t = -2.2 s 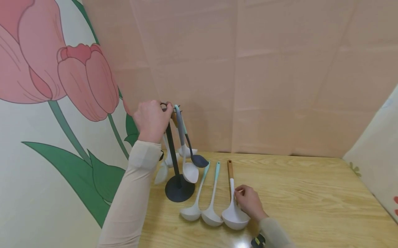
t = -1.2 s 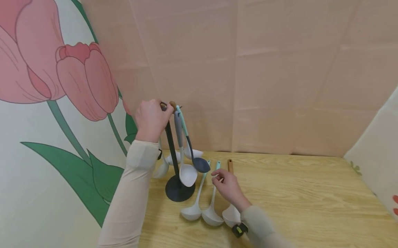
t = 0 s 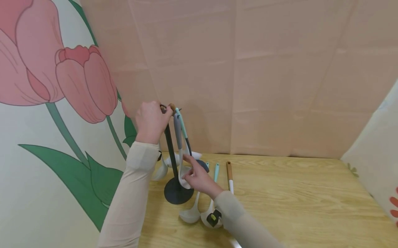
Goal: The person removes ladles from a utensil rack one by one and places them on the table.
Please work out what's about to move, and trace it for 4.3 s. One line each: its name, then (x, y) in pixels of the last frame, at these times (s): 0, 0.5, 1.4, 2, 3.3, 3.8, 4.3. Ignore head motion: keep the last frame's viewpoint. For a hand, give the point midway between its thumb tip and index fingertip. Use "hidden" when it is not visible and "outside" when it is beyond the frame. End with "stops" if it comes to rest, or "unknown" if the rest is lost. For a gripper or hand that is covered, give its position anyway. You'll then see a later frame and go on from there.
white ladle with purple-gray handle: (181, 154) (181, 155) (183, 156) (183, 157) (185, 158) (191, 160) (200, 166)
right hand: (191, 165) (189, 164) (190, 166) (190, 168) (191, 168) (196, 170) (207, 175)

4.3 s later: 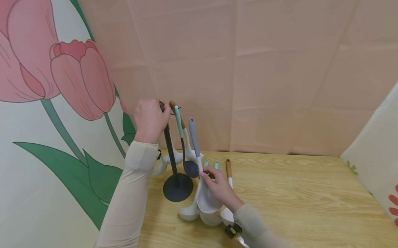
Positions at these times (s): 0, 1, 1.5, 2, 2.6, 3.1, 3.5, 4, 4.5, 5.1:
white ladle with purple-gray handle: (200, 165) (223, 171) (236, 177) (248, 180) (253, 187) (251, 192) (250, 193) stops
right hand: (207, 173) (231, 177) (243, 181) (255, 183) (261, 190) (259, 195) (259, 197) (259, 198) (259, 189) (241, 179)

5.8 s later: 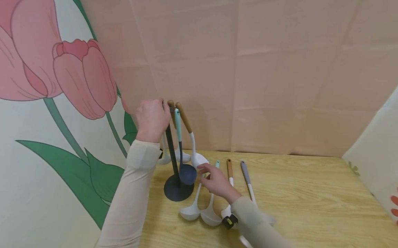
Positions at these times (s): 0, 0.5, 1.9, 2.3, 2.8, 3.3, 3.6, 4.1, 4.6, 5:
black ladle with teal handle: (181, 147) (180, 149) (183, 160) (185, 160) (187, 160) (195, 158) (200, 160) (212, 166) (224, 171) (238, 171)
right hand: (205, 173) (192, 165) (187, 165) (188, 166) (190, 166) (197, 163) (200, 166) (213, 169) (226, 172) (241, 171)

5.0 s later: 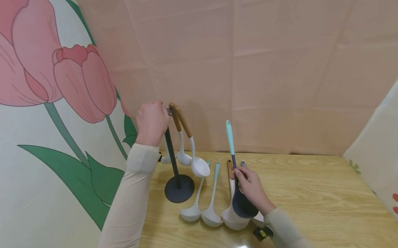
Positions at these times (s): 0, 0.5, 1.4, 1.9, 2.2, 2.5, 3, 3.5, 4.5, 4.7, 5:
black ladle with teal handle: (236, 169) (254, 172) (273, 182) (276, 189) (278, 191) (276, 192) stops
right hand: (240, 171) (259, 170) (278, 180) (283, 187) (284, 190) (281, 192) (283, 194) stops

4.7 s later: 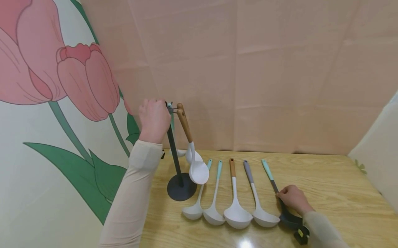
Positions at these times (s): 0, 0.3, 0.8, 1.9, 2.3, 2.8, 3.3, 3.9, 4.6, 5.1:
white ladle with light wooden handle: (192, 146) (192, 146) (192, 146) (192, 146) (192, 146) (192, 146) (181, 156) (183, 158) (186, 163) (190, 163)
right hand: (287, 196) (287, 195) (286, 195) (272, 182) (248, 181) (215, 177) (197, 172) (192, 168) (192, 171) (193, 172)

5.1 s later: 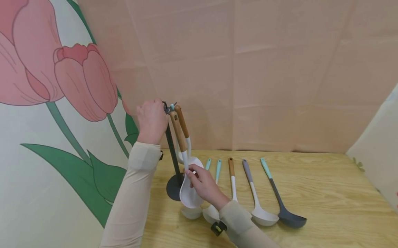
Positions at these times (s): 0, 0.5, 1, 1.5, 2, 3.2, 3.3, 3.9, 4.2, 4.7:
white ladle with light wooden handle: (186, 160) (187, 160) (187, 161) (190, 162) (200, 166) (236, 167) (239, 166) (259, 167) (268, 167) (282, 168)
right hand: (192, 172) (192, 172) (193, 172) (195, 171) (205, 174) (242, 174) (245, 174) (265, 174) (274, 175) (287, 173)

